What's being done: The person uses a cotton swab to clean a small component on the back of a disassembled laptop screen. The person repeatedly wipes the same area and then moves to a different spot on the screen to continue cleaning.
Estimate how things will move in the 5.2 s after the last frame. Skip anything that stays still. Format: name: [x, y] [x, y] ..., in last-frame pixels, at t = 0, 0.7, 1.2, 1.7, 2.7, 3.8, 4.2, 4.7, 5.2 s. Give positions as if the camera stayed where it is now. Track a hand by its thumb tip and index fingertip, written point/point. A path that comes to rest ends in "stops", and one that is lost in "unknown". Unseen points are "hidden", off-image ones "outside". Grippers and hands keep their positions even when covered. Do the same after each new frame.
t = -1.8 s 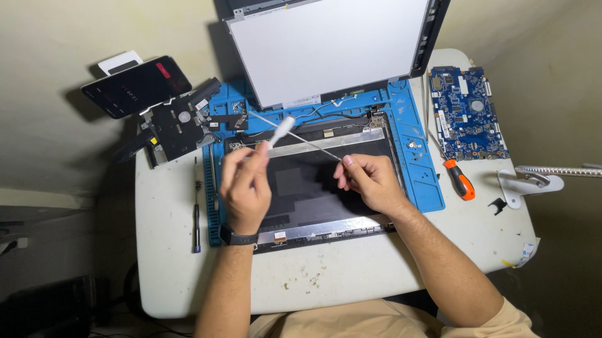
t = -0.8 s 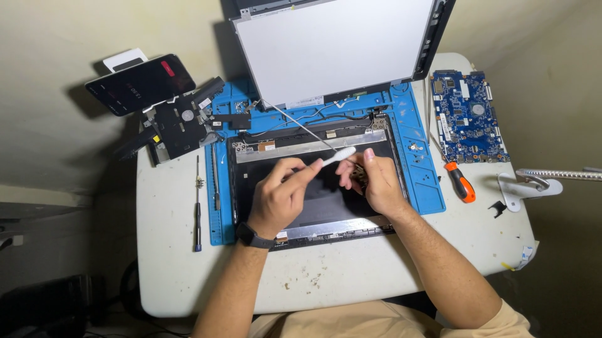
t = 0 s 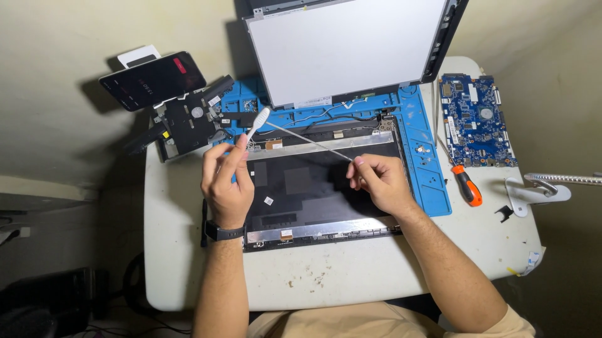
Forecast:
white toothbrush: [245, 143] [315, 162] [301, 158] [274, 147] [320, 178] [326, 185] [322, 181] [327, 192] [325, 182]
metal hinge with long thin bracket: [312, 143] [328, 125] [325, 133] [337, 120] [359, 115] [370, 114] [373, 116] [373, 114] [369, 117]
left hand: [239, 151]/[244, 138] [309, 170]/[320, 159] [298, 166]/[308, 154] [270, 159]/[273, 142] [310, 180]/[328, 182] [318, 189]/[334, 189] [312, 187]/[328, 183] [321, 193]/[335, 190] [320, 189]/[333, 185]
right hand: [356, 157]/[348, 178] [359, 157]/[349, 152] [354, 167]/[346, 165] [362, 154]/[345, 151] [361, 153]/[357, 158] [368, 154]/[364, 159] stops

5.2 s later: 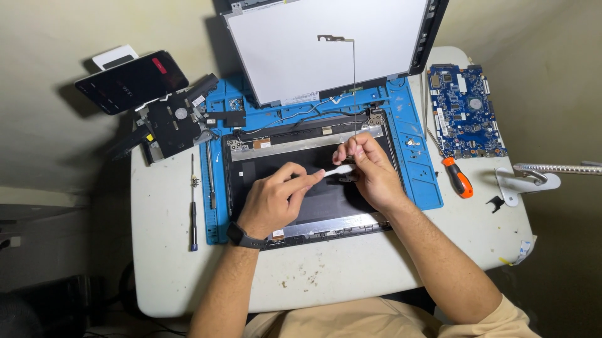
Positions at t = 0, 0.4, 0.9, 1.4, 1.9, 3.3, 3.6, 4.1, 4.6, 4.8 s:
white toothbrush: [312, 177] [316, 185] [314, 178] [300, 169] [282, 156] [284, 166] [278, 159] [294, 171] [281, 160] [286, 162]
metal hinge with long thin bracket: [355, 109] [361, 105] [358, 111] [372, 97] [396, 115] [403, 125] [399, 122] stops
left hand: [308, 183]/[321, 179] [310, 188]/[323, 185] [309, 184]/[321, 182] [296, 174]/[309, 167] [276, 162]/[286, 152] [278, 172]/[289, 165] [268, 163]/[283, 158] [284, 174]/[300, 171] [271, 165]/[285, 159] [277, 166]/[291, 161]
right hand: [358, 144]/[351, 152] [361, 144]/[354, 150] [358, 145]/[352, 153] [366, 142]/[360, 148] [342, 168]/[351, 155] [354, 147]/[371, 135] [356, 148]/[371, 136] stops

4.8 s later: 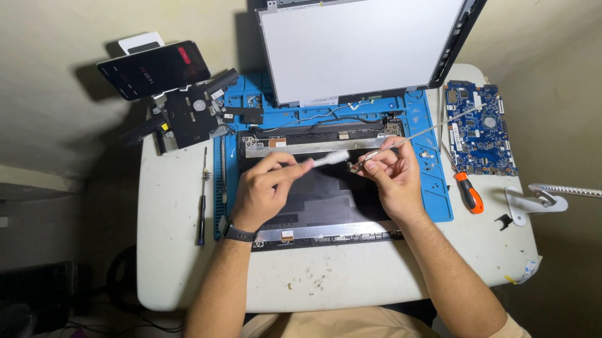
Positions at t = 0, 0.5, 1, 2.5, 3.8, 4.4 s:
white toothbrush: [305, 166] [316, 179] [305, 165] [314, 177] [298, 161] [284, 153]
metal hinge with long thin bracket: [420, 133] [419, 130] [411, 122] [334, 113] [308, 134] [305, 138]
left hand: [295, 170]/[310, 166] [308, 181]/[322, 181] [294, 170]/[309, 168] [304, 181]/[319, 179] [284, 166]/[305, 160] [273, 161]/[287, 154]
right hand: [370, 160]/[384, 149] [369, 161]/[384, 148] [365, 162]/[365, 149] [343, 180]/[363, 157] [345, 179]/[348, 154] [354, 174]/[347, 161]

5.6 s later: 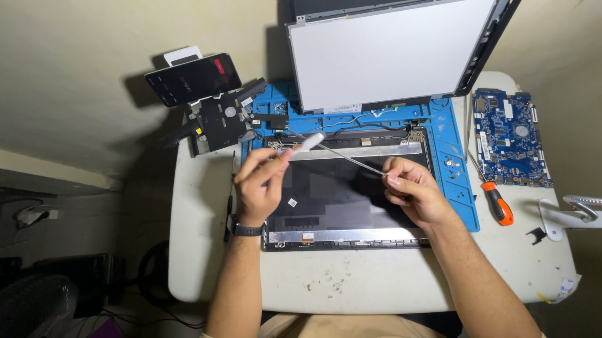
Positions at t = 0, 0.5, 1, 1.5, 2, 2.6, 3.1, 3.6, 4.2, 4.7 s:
white toothbrush: [289, 155] [288, 152] [277, 144] [268, 144] [333, 197] [300, 210] [242, 141] [256, 131] [260, 136] [345, 191]
metal hinge with long thin bracket: [343, 156] [365, 132] [340, 142] [337, 155] [338, 179] [322, 178] [233, 170] [241, 161] [246, 168] [250, 173]
metal hinge with long thin bracket: [430, 166] [430, 166] [430, 166] [430, 166] [430, 166] [430, 166] [430, 166] [430, 166] [430, 166] [444, 180]
left hand: [280, 160]/[291, 152] [282, 159]/[288, 145] [272, 153]/[276, 138] [262, 152]/[268, 135] [322, 186]/[331, 179] [283, 192]/[294, 192] [233, 153]/[235, 148] [246, 141]/[250, 136] [264, 144]/[256, 141] [343, 193]/[349, 186]
right hand: [387, 177]/[392, 180] [392, 161]/[385, 164] [380, 167]/[368, 170] [385, 172]/[377, 168] [374, 178]/[366, 176] [393, 177]/[378, 154] [369, 178]/[365, 174] [368, 176]/[371, 173] [417, 147]/[420, 145] [434, 145]/[438, 133]

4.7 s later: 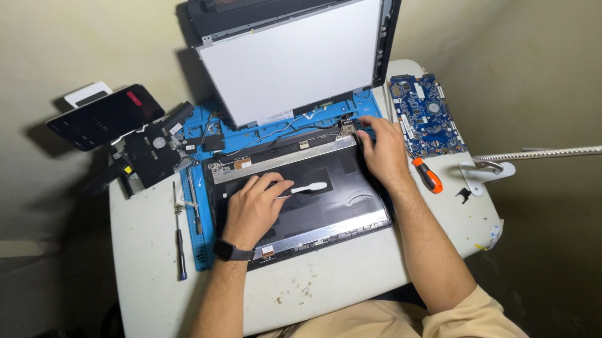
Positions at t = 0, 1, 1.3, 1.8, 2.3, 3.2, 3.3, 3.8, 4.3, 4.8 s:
white toothbrush: [288, 192] [288, 199] [287, 199] [262, 187] [241, 174] [247, 165] [254, 169] [263, 208] stops
metal hinge with long thin bracket: [369, 161] [367, 166] [371, 168] [367, 205] [318, 209] [311, 175] [312, 176] [328, 166] [323, 174] [319, 178]
left hand: [286, 194]/[290, 186] [281, 203]/[290, 197] [281, 205]/[289, 194] [270, 185]/[271, 178] [261, 184]/[259, 186] [255, 187]/[254, 174] [258, 186]/[258, 173] [256, 237]/[261, 203] [262, 241]/[265, 203] [263, 245]/[261, 207]
right hand: [359, 132]/[359, 120] [359, 105]/[348, 108] [379, 107]/[361, 101] [332, 136]/[324, 132] [267, 182]/[263, 171] [281, 188]/[278, 179] [281, 186]/[278, 179] [285, 181]/[283, 177] [282, 183]/[281, 179] [282, 185]/[281, 181]

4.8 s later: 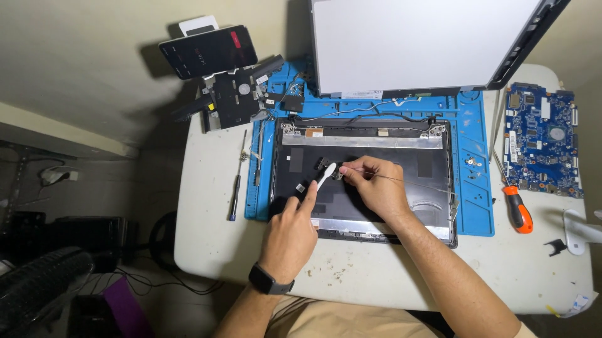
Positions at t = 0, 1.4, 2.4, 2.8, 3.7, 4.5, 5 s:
white toothbrush: [314, 190] [312, 187] [305, 183] [310, 176] [304, 178] [308, 183] [304, 184]
left hand: [305, 222]/[314, 185] [302, 218]/[313, 182] [295, 212]/[306, 177] [292, 203]/[308, 172] [281, 198]/[305, 172] [291, 205]/[311, 177] [290, 206]/[306, 180]

